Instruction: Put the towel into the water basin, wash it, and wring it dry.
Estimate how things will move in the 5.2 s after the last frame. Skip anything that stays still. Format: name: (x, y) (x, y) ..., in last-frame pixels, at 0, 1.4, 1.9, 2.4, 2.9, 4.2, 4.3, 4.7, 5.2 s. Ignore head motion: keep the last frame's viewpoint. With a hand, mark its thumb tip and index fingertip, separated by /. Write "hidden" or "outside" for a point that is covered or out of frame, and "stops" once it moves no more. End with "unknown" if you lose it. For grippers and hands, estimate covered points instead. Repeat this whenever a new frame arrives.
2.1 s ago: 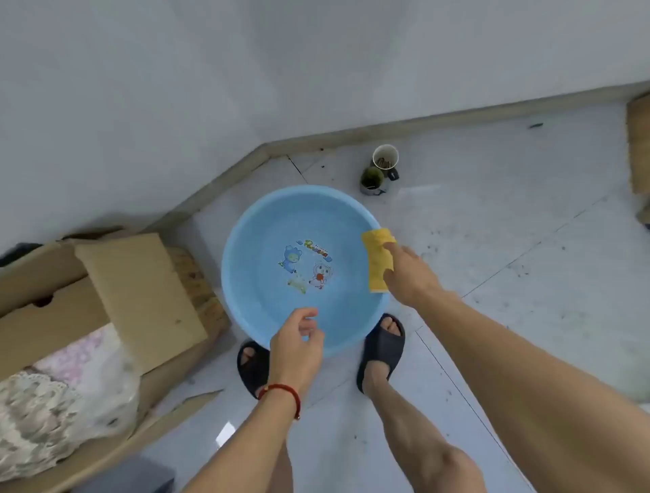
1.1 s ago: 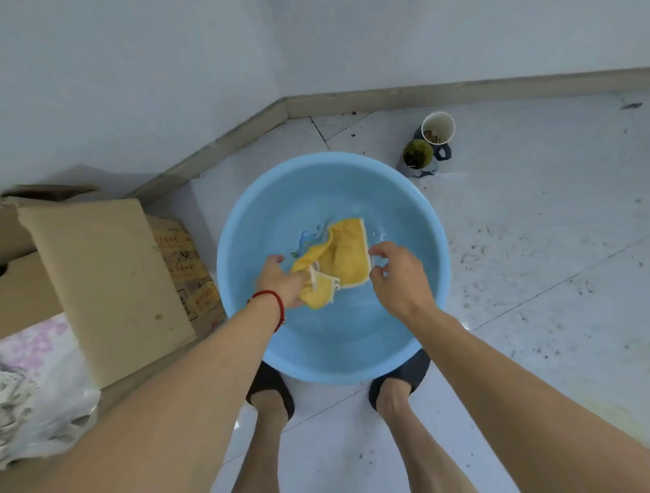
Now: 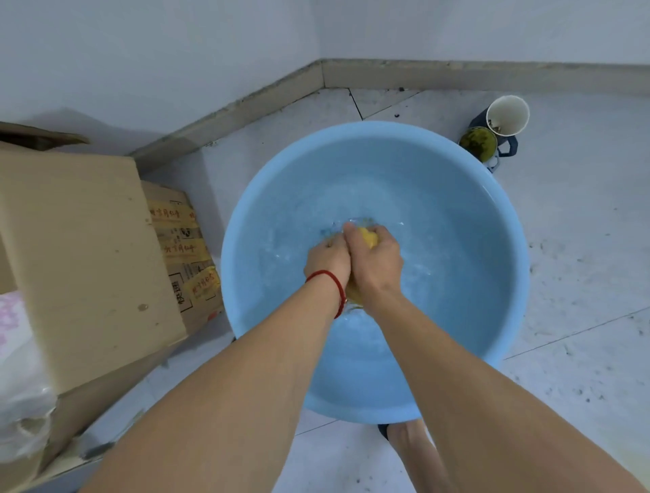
yellow towel: (361, 254) (388, 282) (394, 281) (481, 382) (398, 303) (404, 340) (415, 341) (442, 402) (426, 371)
left hand: (347, 232)/(351, 249) (439, 270)/(404, 273) (426, 393)/(383, 247) (393, 283)/(427, 274) (393, 375)/(369, 345) (375, 389)/(359, 363) (368, 343)/(365, 342) (389, 297)/(389, 298) (394, 422)/(380, 413)
right hand: (346, 221)/(353, 238) (371, 345)/(391, 241) (402, 334)/(404, 228) (625, 297)/(320, 381) (405, 325)/(407, 289) (399, 370)/(404, 317) (402, 401)/(420, 341) outside/(318, 436) (465, 358)/(471, 347)

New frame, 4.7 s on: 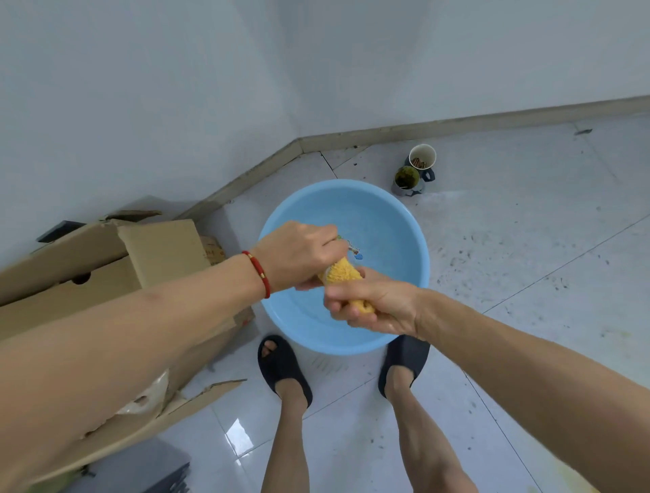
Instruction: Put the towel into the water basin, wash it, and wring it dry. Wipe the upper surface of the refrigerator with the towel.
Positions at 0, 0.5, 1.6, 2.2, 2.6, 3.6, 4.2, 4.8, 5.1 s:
yellow towel: (343, 278) (346, 279) (345, 292) (328, 292) hidden hidden hidden hidden hidden
left hand: (328, 254)/(326, 252) (339, 303)/(330, 294) (322, 279)/(325, 278) (334, 320)/(316, 306) unknown
right hand: (317, 297)/(306, 294) (362, 274)/(359, 266) (346, 313)/(352, 315) (349, 297)/(346, 268) unknown

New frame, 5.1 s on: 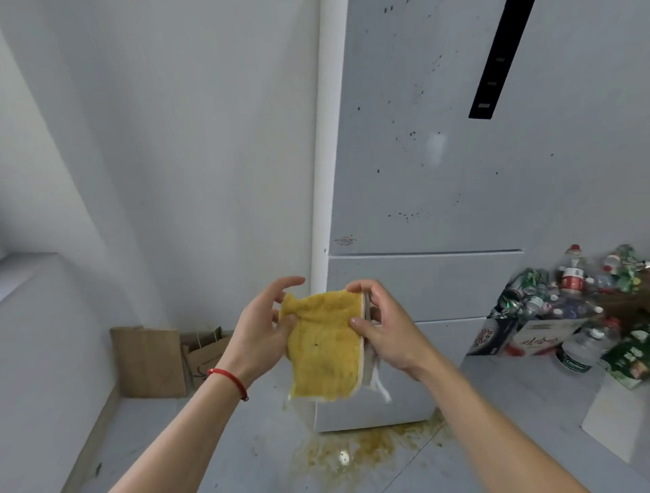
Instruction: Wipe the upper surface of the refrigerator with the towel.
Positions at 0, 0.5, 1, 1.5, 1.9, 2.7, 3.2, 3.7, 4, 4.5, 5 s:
yellow towel: (327, 343) (419, 245) (480, 201) (518, 129) outside outside outside outside outside outside outside
left hand: (291, 315)/(306, 280) (385, 226)/(392, 222) (466, 145)/(459, 158) (564, 93)/(562, 77) outside outside outside outside outside outside outside
right hand: (352, 319)/(346, 292) (445, 226)/(449, 221) (502, 164)/(497, 173) (571, 83)/(533, 77) outside outside outside outside outside outside outside

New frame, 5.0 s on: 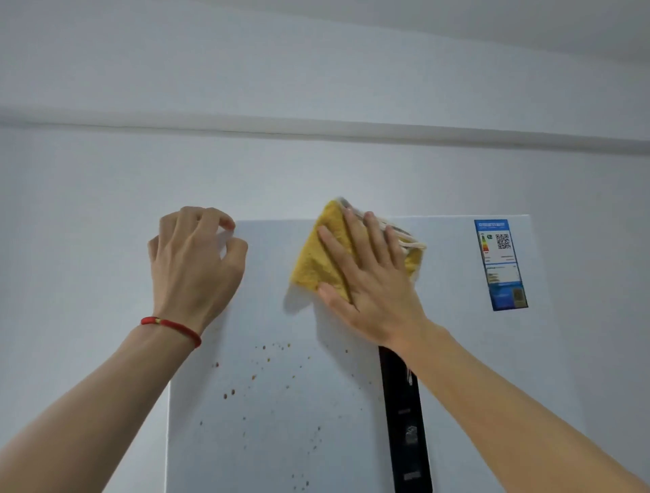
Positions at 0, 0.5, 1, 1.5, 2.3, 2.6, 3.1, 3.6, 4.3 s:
yellow towel: (353, 254) (532, 299) (221, 319) (332, 322) (298, 374) (317, 384) (534, 344) (443, 396) (256, 486)
left hand: (230, 244)/(232, 232) (189, 293)/(183, 255) (133, 353)/(151, 330) (141, 383)/(155, 335) (121, 439)/(142, 378) (274, 419)/(290, 369) (378, 417)/(388, 377) (197, 477)/(205, 425) outside/(173, 462)
right hand: (325, 282)/(330, 229) (501, 285)/(532, 268) (173, 352)/(182, 299) (290, 336)/(314, 273) (260, 376)/(282, 325) (280, 429)/(273, 373) (513, 354)/(522, 314) (412, 414)/(420, 362) outside/(229, 462)

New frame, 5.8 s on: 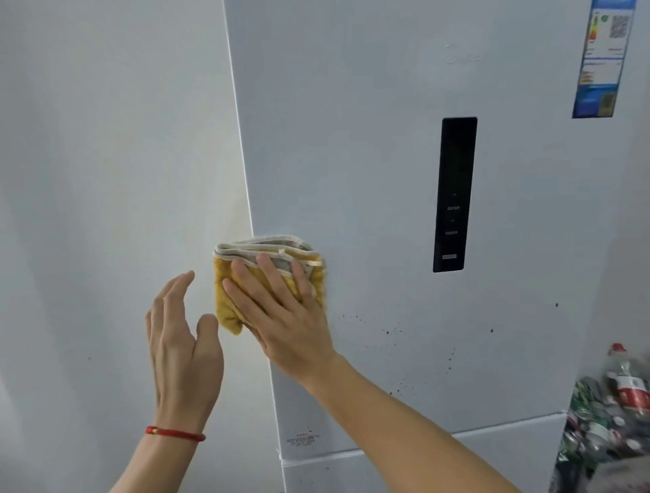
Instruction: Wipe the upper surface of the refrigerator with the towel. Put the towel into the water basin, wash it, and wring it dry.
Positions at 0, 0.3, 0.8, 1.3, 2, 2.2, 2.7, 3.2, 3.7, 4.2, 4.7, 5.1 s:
yellow towel: (268, 282) (356, 272) (563, 241) (421, 266) hidden hidden hidden hidden hidden hidden hidden hidden
left hand: (201, 320)/(190, 274) (205, 335)/(199, 290) (374, 311)/(377, 266) (338, 370)/(347, 333) unknown
right hand: (250, 299)/(238, 270) (336, 295)/(332, 260) (538, 258)/(557, 223) (385, 284)/(393, 249) unknown

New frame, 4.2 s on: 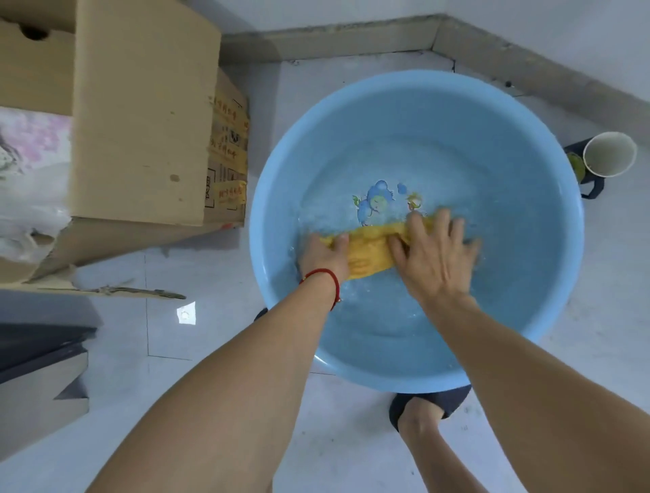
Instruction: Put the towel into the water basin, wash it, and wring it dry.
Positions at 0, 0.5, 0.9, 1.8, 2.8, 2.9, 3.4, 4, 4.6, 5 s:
yellow towel: (371, 249) (394, 231) (392, 236) (396, 232) (396, 235) (398, 236) (430, 259) (478, 281) (459, 316) (425, 311)
left hand: (345, 228)/(337, 238) (367, 210)/(377, 242) (360, 220)/(375, 230) (379, 220)/(388, 240) (367, 208)/(371, 231) (371, 204)/(379, 230) (478, 208)/(441, 257) (523, 380)/(518, 314) (414, 252)/(423, 257) (439, 366)/(429, 331)
right hand: (397, 235)/(415, 224) (375, 204)/(382, 227) (397, 226)/(401, 209) (392, 218)/(389, 216) (402, 193)/(397, 221) (412, 192)/(405, 219) (415, 314)/(422, 199) (528, 376)/(452, 217) (406, 364)/(446, 354) (455, 335)/(454, 263)

